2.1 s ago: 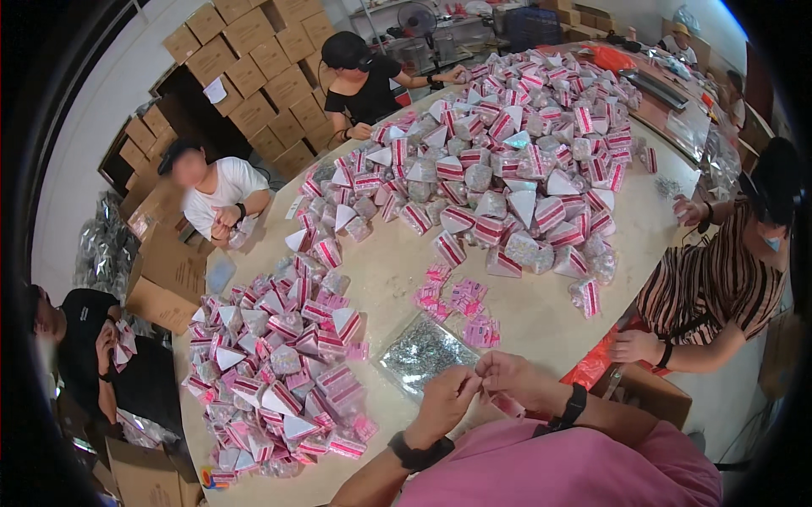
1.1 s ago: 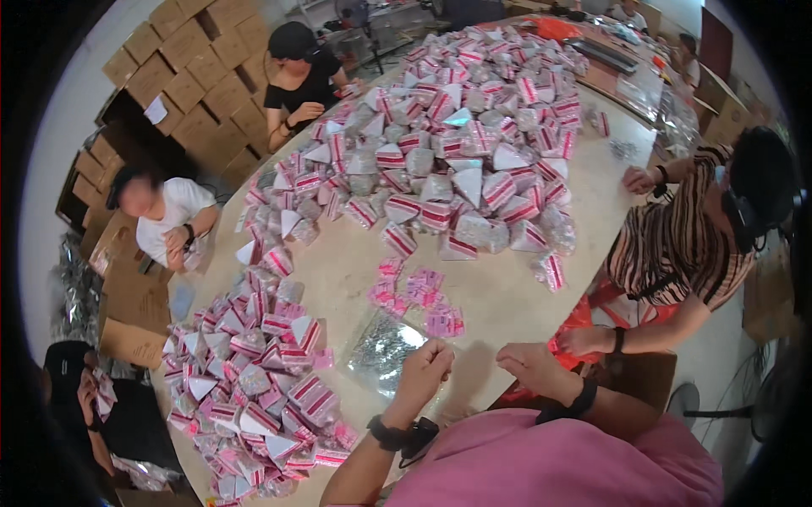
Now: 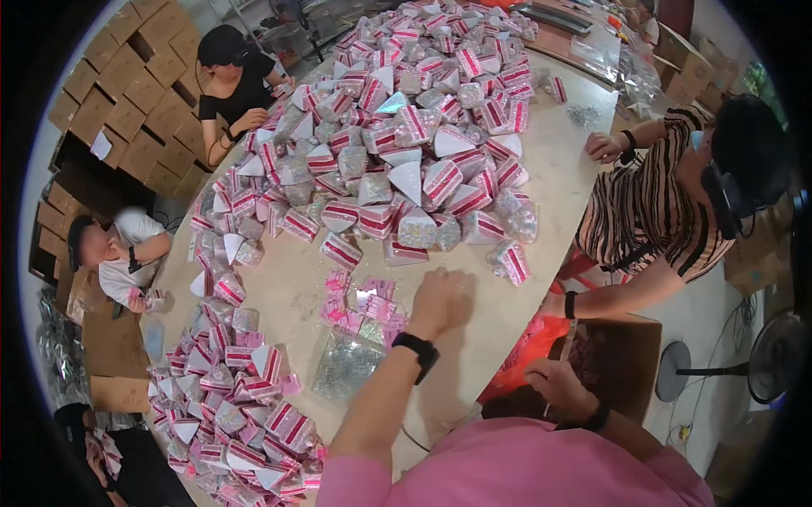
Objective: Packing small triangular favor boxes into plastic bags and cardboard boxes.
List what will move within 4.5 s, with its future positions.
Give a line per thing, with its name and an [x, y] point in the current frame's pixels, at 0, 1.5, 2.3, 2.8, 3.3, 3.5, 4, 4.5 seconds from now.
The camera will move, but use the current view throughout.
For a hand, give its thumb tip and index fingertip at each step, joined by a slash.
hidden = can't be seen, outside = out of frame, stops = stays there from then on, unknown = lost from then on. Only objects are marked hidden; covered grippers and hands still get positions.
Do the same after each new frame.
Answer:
triangular cake-slice favor box with pink stripes: [510, 262] [358, 388] [345, 392] [348, 396] [348, 395] [352, 392] [340, 391] [213, 397]
small pink tag packet: [567, 345] hidden hidden hidden hidden hidden [411, 402] hidden
left hand: [456, 294]/[462, 274] [382, 407]/[350, 371] [381, 408]/[330, 373] [384, 403]/[324, 377] [383, 401]/[328, 377] [386, 395]/[335, 375] [367, 395]/[328, 376] [295, 412]/[271, 400]
right hand: [530, 378]/[530, 374] [392, 410]/[381, 402] [391, 405]/[377, 397] [390, 403]/[383, 397] [393, 397]/[386, 394] [392, 390]/[387, 387] [371, 391]/[372, 376] [422, 371]/[424, 372]

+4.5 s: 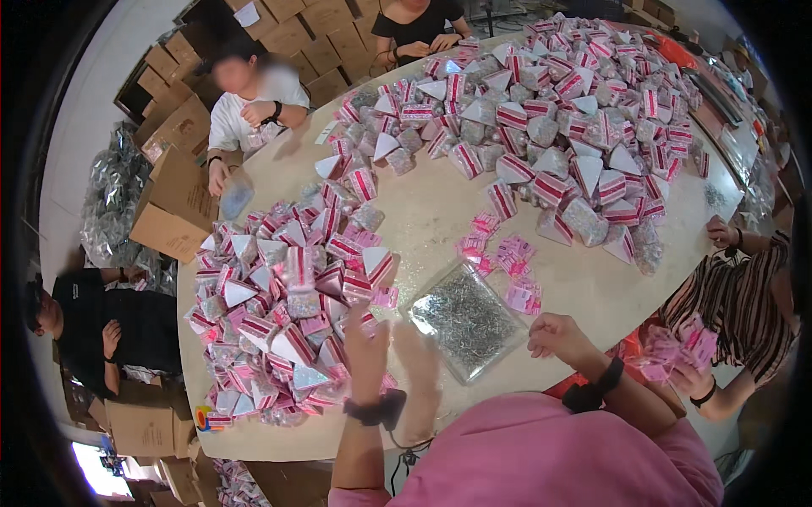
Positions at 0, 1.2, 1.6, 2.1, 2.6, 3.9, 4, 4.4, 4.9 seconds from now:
triangular cake-slice favor box with pink stripes: [301, 273] [323, 271] stops
small pink tag packet: hidden hidden hidden hidden hidden [527, 275] [522, 286] [511, 309] [526, 316]
small metal pin: hidden hidden [450, 314] [466, 323] [488, 331] [592, 328] [583, 328] [560, 314] [540, 307]
left hand: [385, 325]/[364, 303] [451, 320]/[452, 316] [447, 317]/[450, 321] [462, 327]/[466, 329] [491, 336]/[491, 350] [504, 270]/[520, 253] [502, 281]/[518, 261] [502, 307]/[502, 280] [504, 321]/[498, 298]
right hand: [536, 337]/[533, 339] [535, 351]/[533, 356] [513, 335]/[512, 335] [474, 321]/[467, 316] [497, 328]/[490, 324] [594, 303]/[593, 305] [586, 303]/[583, 306] [566, 303]/[562, 302] [551, 298]/[545, 298]

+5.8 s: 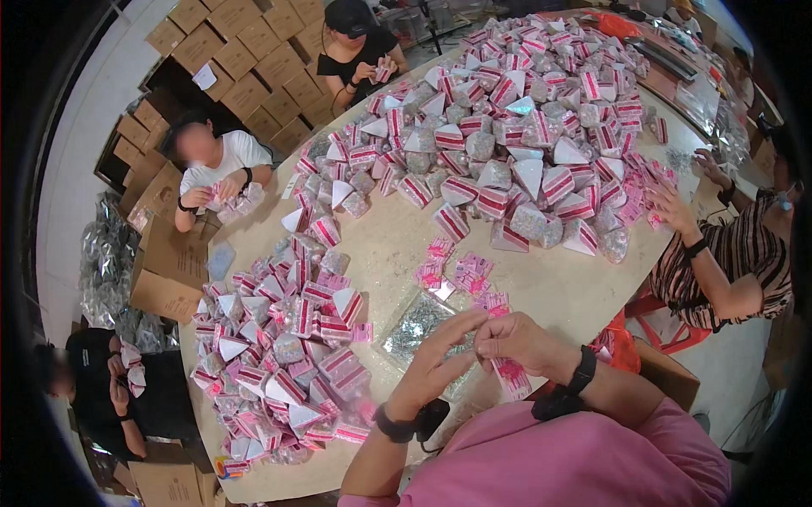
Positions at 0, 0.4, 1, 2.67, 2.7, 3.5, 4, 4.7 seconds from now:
triangular cake-slice favor box with pink stripes: [452, 222] [452, 222] [452, 222] [456, 230] [457, 231] [447, 303] [453, 335] [463, 336]
left hand: [474, 355]/[477, 317] [472, 362]/[468, 357] [472, 342]/[473, 357] [450, 213]/[436, 224] [450, 214]/[436, 223] [436, 324]/[431, 297] [449, 358]/[422, 331] [472, 364]/[426, 330]
right hand: [479, 345]/[480, 353] [484, 357]/[482, 360] [483, 356]/[483, 346] [560, 325]/[558, 326] [558, 326]/[557, 327] [504, 334]/[500, 327] [486, 364]/[476, 350] [499, 361]/[490, 351]

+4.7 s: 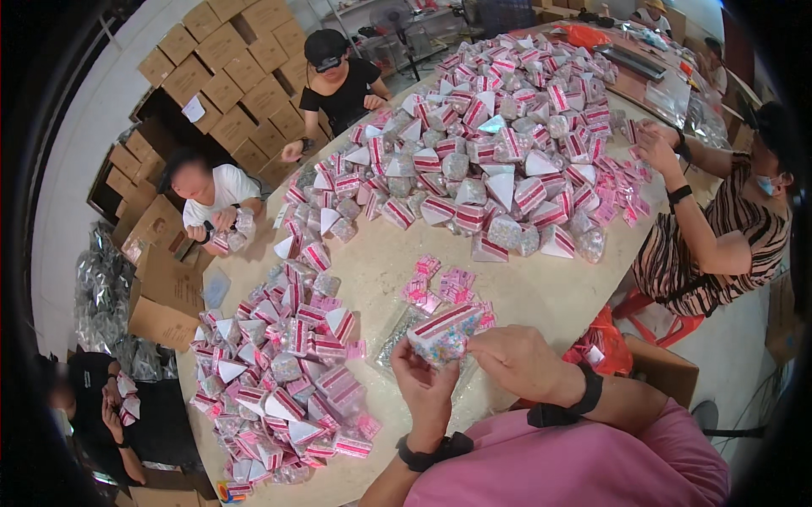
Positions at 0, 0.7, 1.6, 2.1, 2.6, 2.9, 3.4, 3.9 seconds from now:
triangular cake-slice favor box with pink stripes: [445, 335] [441, 337] [287, 341] hidden hidden hidden hidden hidden
left hand: [457, 361]/[412, 334] [462, 367]/[412, 340] [290, 366]/[268, 357] [431, 368]/[423, 356] [434, 357]/[429, 354] [429, 359]/[426, 359] [421, 356]/[418, 356] [417, 358]/[416, 357]
right hand: [480, 355]/[472, 347] [480, 350]/[479, 346] [483, 361]/[483, 357] [494, 365]/[495, 366] [503, 363]/[503, 362] [498, 364]/[498, 365] [499, 366]/[499, 369] [485, 366]/[487, 368]

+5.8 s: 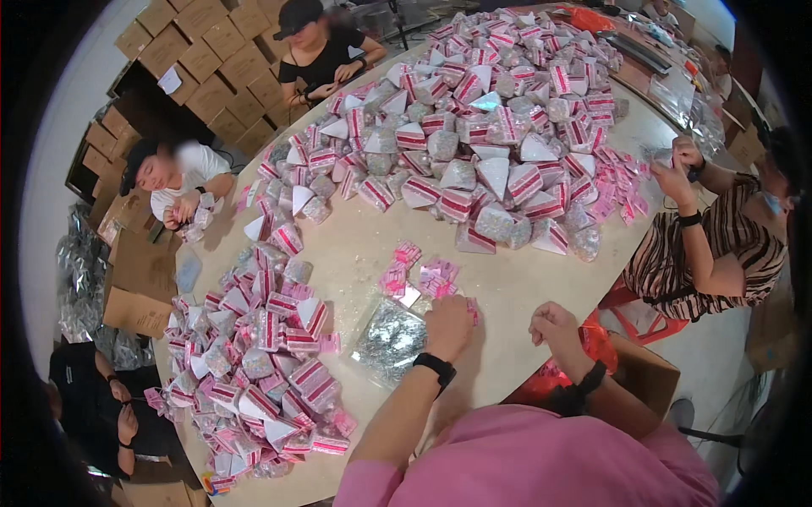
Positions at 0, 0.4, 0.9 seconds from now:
left hand: [468, 317]/[459, 305] [469, 310]/[457, 303] [450, 298]/[450, 290]
right hand: [536, 319]/[534, 320] [545, 329]/[544, 330] [523, 328]/[522, 331]

